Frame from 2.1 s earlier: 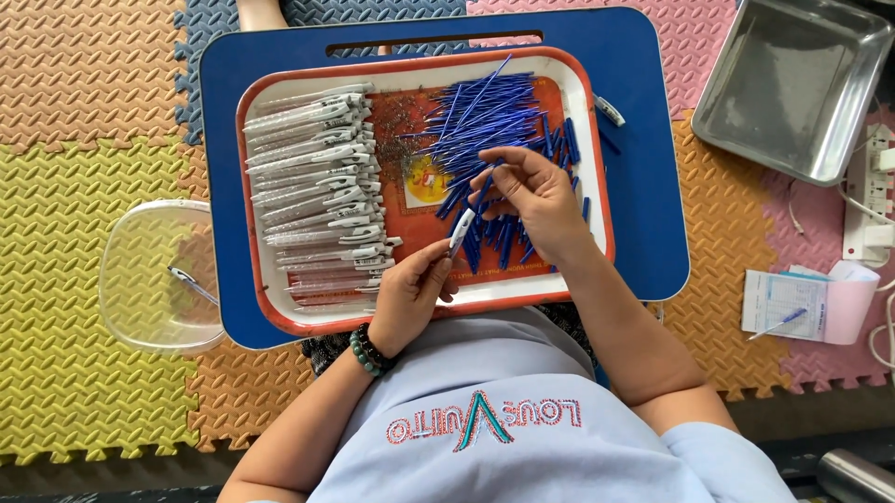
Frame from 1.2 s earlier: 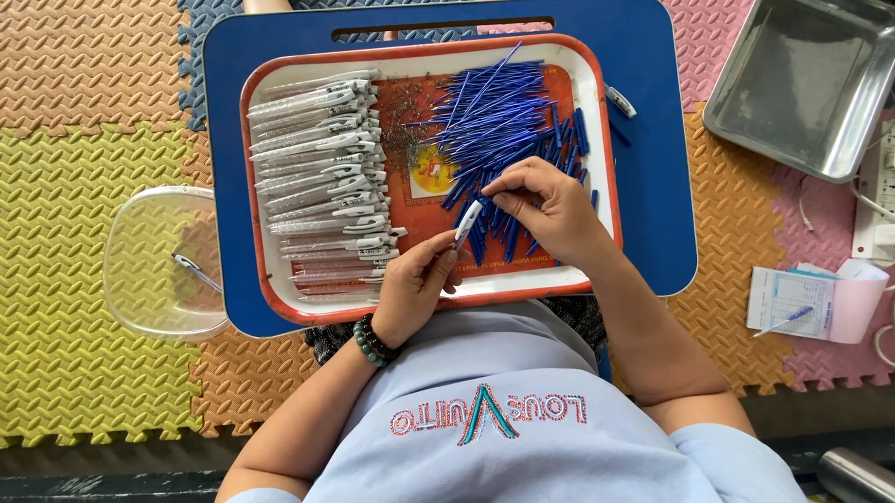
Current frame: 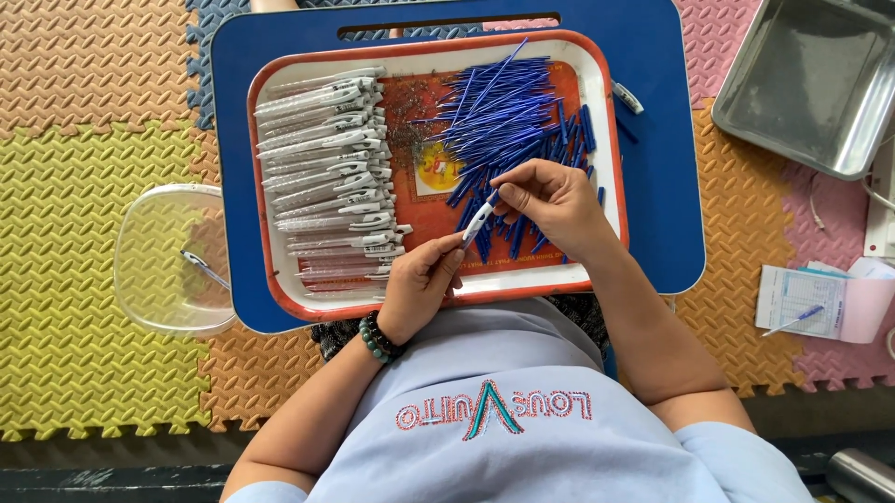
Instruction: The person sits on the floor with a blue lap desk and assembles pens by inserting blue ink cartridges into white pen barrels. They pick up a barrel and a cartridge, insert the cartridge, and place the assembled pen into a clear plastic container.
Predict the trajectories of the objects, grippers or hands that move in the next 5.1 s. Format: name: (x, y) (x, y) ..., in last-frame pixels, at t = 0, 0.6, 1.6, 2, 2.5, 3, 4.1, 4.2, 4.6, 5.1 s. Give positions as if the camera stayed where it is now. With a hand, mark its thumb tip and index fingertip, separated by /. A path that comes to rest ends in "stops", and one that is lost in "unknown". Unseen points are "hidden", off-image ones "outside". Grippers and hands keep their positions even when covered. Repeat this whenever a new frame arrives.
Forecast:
white pen barrel: (471, 233) (469, 234) (184, 191) (174, 249) (219, 259) stops
blue ink cartridge: hidden hidden hidden hidden hidden hidden (497, 153) (497, 172) (505, 186) (496, 203)
left hand: (454, 252)/(463, 235) (454, 251)/(463, 238) (183, 209)/(187, 189) (174, 254)/(157, 246) (349, 282)/(360, 275) (453, 257)/(457, 241) (446, 259)/(452, 237) (447, 258)/(451, 234) (449, 259)/(453, 232) (452, 268)/(462, 242)
right hand: (501, 186)/(494, 183) (495, 197)/(488, 199) (450, 170)/(454, 168) (444, 167)/(445, 161) (498, 181)/(491, 166) (469, 204)/(471, 187) (533, 143)/(525, 135) (531, 154)/(526, 154) (543, 168)/(536, 170) (512, 178)/(512, 163)

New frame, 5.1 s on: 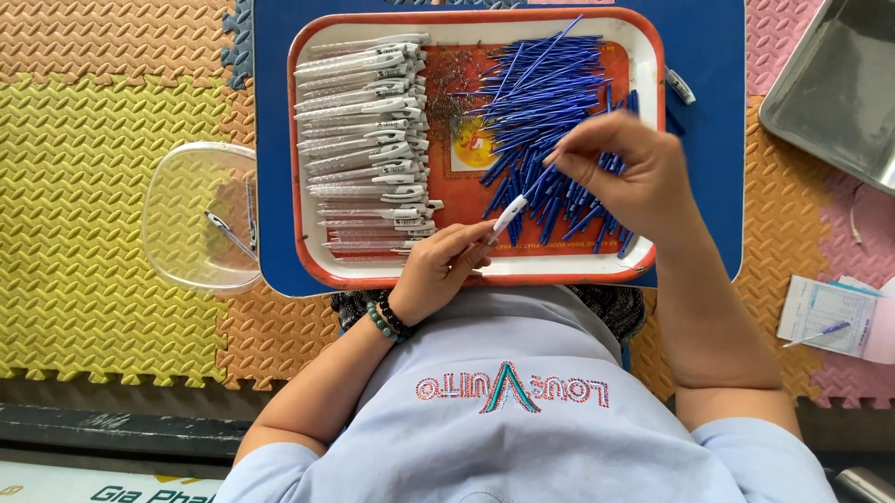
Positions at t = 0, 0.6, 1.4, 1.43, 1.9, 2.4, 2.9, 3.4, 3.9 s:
white pen barrel: (501, 224) (493, 214) (499, 220) (499, 220) (500, 219) (499, 217) (495, 218) (170, 194) (246, 187)
left hand: (481, 247)/(495, 221) (477, 238)/(486, 212) (481, 246)/(491, 221) (481, 246)/(490, 222) (480, 244)/(487, 223) (477, 243)/(487, 224) (475, 244)/(485, 223) (172, 214)/(166, 201) (369, 216)/(372, 209)
right hand: (557, 158)/(559, 142) (565, 146)/(565, 141) (547, 162)/(551, 149) (546, 161)/(548, 149) (530, 172)/(529, 168) (523, 181)/(519, 177) (527, 173)/(518, 165) (483, 143)/(484, 137) (472, 135)/(470, 133)

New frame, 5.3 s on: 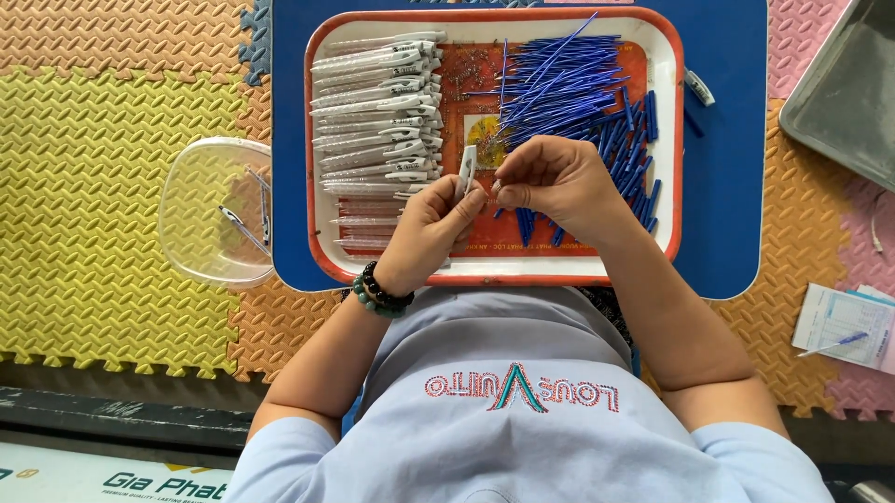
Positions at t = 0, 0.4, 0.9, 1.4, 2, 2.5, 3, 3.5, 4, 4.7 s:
white pen barrel: (464, 182) (489, 192) (498, 197) (497, 216) (493, 209) (497, 208) (500, 215) (497, 212) (498, 211) (505, 219)
blue ink cartridge: hidden hidden hidden hidden (561, 123) (560, 163) (524, 177) hidden hidden hidden
left hand: (475, 191)/(481, 198) (480, 202)/(500, 180) (487, 212)/(504, 187) (490, 229)/(503, 212) (486, 230)/(496, 207) (490, 229)/(497, 203) (496, 232)/(504, 205) (501, 230)/(505, 202) (499, 230)/(504, 204) (506, 233)/(512, 208)
right hand: (494, 193)/(497, 171) (519, 148)/(527, 130) (517, 166)/(524, 154) (602, 105)/(601, 100) (602, 112)/(600, 111) (606, 133)/(607, 137) (539, 155)/(537, 146) (522, 187)/(531, 176) (539, 178)/(527, 149) (541, 188)/(543, 154)

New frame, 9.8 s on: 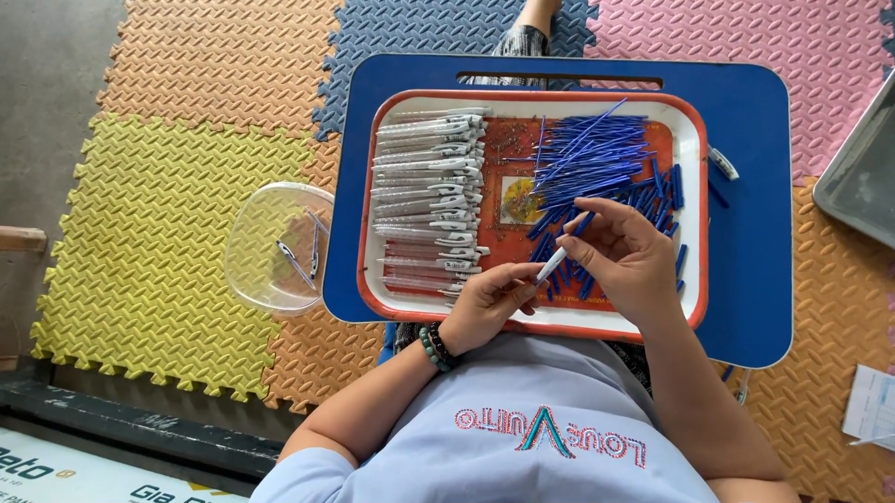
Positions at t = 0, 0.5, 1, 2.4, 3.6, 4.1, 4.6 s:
white pen barrel: (547, 270) (538, 272) (538, 272) (532, 281) (277, 252) stops
left hand: (533, 289)/(544, 265) (535, 288)/(546, 265) (530, 289)/(541, 267) (515, 294)/(532, 280) (435, 271)/(439, 263) (517, 284)/(526, 271) (520, 282)/(529, 271)
right hand: (569, 246)/(576, 202) (579, 227)/(581, 202) (582, 223)/(581, 211) (572, 251)/(560, 248) (535, 244)/(530, 234) (548, 258)/(554, 247) (549, 270)/(547, 259)

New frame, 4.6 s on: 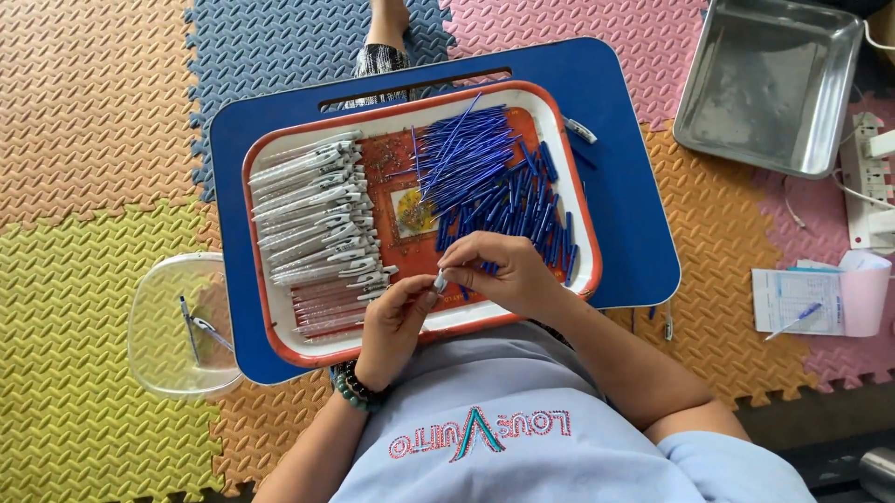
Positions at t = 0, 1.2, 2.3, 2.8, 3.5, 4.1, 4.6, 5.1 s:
white pen barrel: (438, 286) (423, 285) (430, 294) (413, 278) (421, 282) (420, 283) (417, 277) (430, 282)
blue ink cartridge: (459, 127) (459, 130) (515, 117) (514, 118) (429, 232) hidden hidden hidden
short blue pen plunger: hidden hidden hidden hidden hidden hidden (459, 228) (440, 257)
left hand: (430, 292)/(436, 278) (418, 299)/(421, 282) (428, 301)/(430, 287) (412, 295)/(407, 268) (425, 299)/(416, 269) (425, 300)/(416, 269) (417, 296)/(410, 266) (430, 299)/(423, 273)
right hand: (446, 275)/(441, 266) (467, 90)/(488, 104) (558, 79)/(548, 92) (559, 83)/(553, 90) (447, 196)/(449, 182) (476, 204)/(477, 201) (460, 228)/(457, 224) (447, 249)/(439, 239)

